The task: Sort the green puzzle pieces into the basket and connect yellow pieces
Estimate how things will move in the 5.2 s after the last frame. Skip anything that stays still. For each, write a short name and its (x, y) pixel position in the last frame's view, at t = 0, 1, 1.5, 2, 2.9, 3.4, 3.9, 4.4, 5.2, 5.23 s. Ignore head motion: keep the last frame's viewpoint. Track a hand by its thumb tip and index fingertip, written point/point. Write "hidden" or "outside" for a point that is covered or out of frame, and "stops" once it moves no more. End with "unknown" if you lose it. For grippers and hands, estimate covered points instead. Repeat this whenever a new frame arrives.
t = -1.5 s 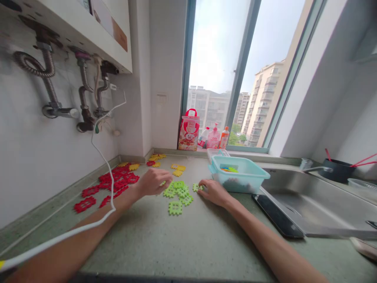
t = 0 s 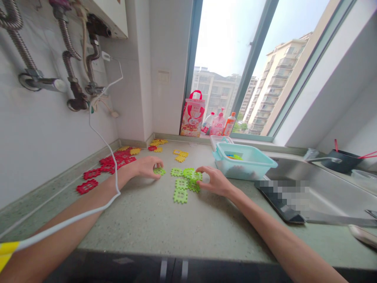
stack of green puzzle pieces: (197, 177) (191, 184) (190, 183) (194, 185) (201, 173) (240, 148) (254, 157) hidden hidden hidden
stack of green puzzle pieces: (160, 171) (176, 173) (179, 176) (179, 175) (183, 185) (182, 184) (182, 183) (185, 181) (210, 156) (214, 153)
left hand: (158, 176)/(162, 169) (174, 179)/(180, 167) (179, 181)/(182, 173) (177, 181)/(180, 172) (179, 191)/(183, 180) (178, 190)/(184, 178) (177, 189)/(183, 177) (179, 188)/(184, 164) stops
right hand: (198, 182)/(196, 173) (192, 189)/(188, 180) (191, 187)/(188, 179) (197, 191)/(195, 183) (201, 178)/(201, 171) (239, 153)/(241, 147) (251, 157)/(258, 155) (192, 185)/(190, 173) (211, 162)/(212, 155) (216, 160)/(218, 153)

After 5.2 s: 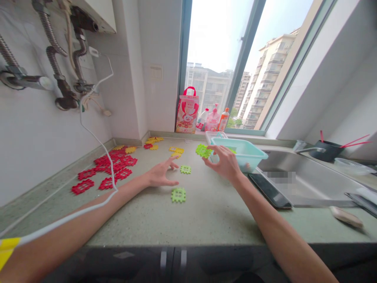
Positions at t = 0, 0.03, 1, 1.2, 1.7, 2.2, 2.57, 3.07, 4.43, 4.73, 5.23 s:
green square puzzle piece: (178, 195) (178, 195) (178, 195) (178, 195) (177, 195) (183, 176) (239, 145) hidden hidden hidden hidden
green square puzzle piece: (186, 169) (186, 169) (186, 174) (185, 173) (178, 191) (183, 174) (239, 144) hidden hidden hidden hidden
yellow square puzzle piece: (131, 149) (131, 149) (131, 149) (131, 149) (131, 149) (131, 149) (131, 149) hidden hidden (161, 168) (161, 168)
left hand: (177, 184)/(180, 157) (177, 184)/(180, 158) (178, 181)/(184, 175) (177, 184)/(184, 170) (173, 169)/(174, 164) (172, 166)/(173, 162) (172, 166)/(172, 162) (152, 157)/(145, 148) unknown
right hand: (205, 157)/(206, 150) (210, 154)/(212, 147) (207, 158)/(204, 153) (186, 179)/(185, 172) (181, 199)/(179, 191) (186, 182)/(184, 176) (236, 147)/(239, 146) (234, 145)/(233, 148) (197, 173)/(195, 176) (197, 175)/(192, 171) (189, 180)/(186, 177)

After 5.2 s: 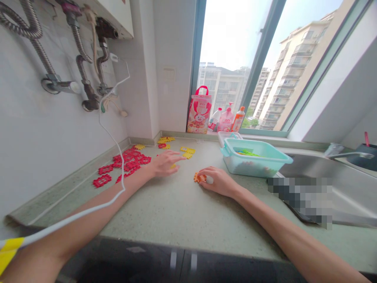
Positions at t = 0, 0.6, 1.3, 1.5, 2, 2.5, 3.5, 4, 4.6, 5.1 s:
orange puzzle piece: (199, 178) (259, 149) hidden hidden hidden hidden hidden hidden hidden hidden
yellow square puzzle piece: (139, 146) (163, 165) (179, 178) (178, 181) (160, 159) (160, 159) (161, 178) (156, 179) stops
stack of yellow puzzle pieces: (187, 152) (187, 152) (187, 152) (187, 152) (187, 155) (183, 155) (186, 170) (192, 168) (189, 171) (194, 171)
cluster of yellow puzzle pieces: (166, 139) (166, 139) (166, 139) (166, 139) (166, 139) (171, 137) (174, 154) stops
red triangular puzzle piece: (160, 157) (160, 157) (182, 170) (182, 176) (155, 157) hidden hidden hidden hidden hidden
red square puzzle piece: (162, 145) (162, 145) (162, 145) (162, 145) (162, 145) hidden hidden (168, 170) (139, 173) hidden
left hand: (178, 168)/(185, 161) (149, 149)/(146, 150) (181, 171)/(187, 167) (182, 172)/(186, 174) (158, 153)/(147, 156) (173, 141)/(171, 138) (183, 161)/(184, 157) (169, 168)/(166, 167) (159, 161)/(165, 159) (155, 185)/(158, 176)
right hand: (201, 181)/(197, 178) (265, 140)/(262, 140) (202, 177)/(198, 164) (199, 181)/(196, 165) (182, 163)/(184, 152) (179, 156)/(181, 151) (184, 156)/(185, 153) (197, 165)/(195, 163) (195, 171)/(192, 170) (196, 174)/(196, 173)

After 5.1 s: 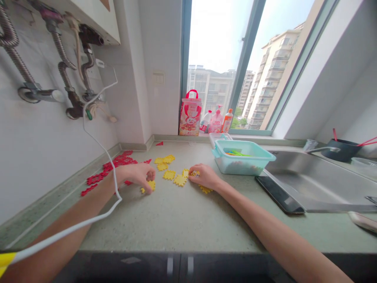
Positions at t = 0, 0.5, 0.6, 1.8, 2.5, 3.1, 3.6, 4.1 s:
yellow square puzzle piece: (149, 186) (166, 175) (168, 173) (170, 178) (170, 177) (160, 164) (165, 170) (177, 180)
stack of yellow puzzle pieces: (187, 175) (183, 176) (180, 179) (191, 171) (202, 169) (201, 170) (198, 167) (183, 181)
left hand: (148, 191)/(151, 182) (166, 180)/(170, 171) (168, 180)/(171, 173) (172, 184)/(172, 177) (172, 183)/(172, 175) (163, 167)/(160, 162) (167, 176)/(166, 167) (179, 190)/(181, 161)
right hand: (190, 177)/(189, 176) (185, 178)/(186, 173) (182, 184)/(183, 178) (194, 178)/(191, 170) (206, 171)/(204, 168) (206, 175)/(203, 170) (202, 172)/(199, 167) (188, 185)/(183, 180)

